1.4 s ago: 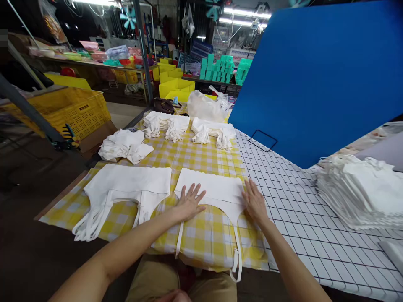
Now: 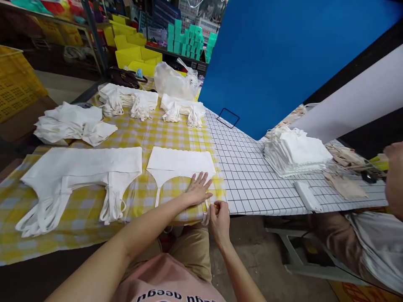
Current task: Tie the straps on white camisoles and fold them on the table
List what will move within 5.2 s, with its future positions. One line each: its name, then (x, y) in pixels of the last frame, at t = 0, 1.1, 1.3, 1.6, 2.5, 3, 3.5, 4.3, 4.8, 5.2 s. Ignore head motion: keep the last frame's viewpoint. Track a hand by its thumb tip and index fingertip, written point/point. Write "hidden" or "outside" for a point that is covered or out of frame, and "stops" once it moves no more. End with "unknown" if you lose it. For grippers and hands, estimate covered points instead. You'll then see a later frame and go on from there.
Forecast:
right hand: (213, 204)/(214, 206) (243, 239)/(234, 243) (244, 230)/(239, 217) (237, 194)/(230, 194) (224, 185)/(224, 200) (216, 185)/(218, 198) (208, 187)/(208, 182) (205, 169)/(202, 172) stops

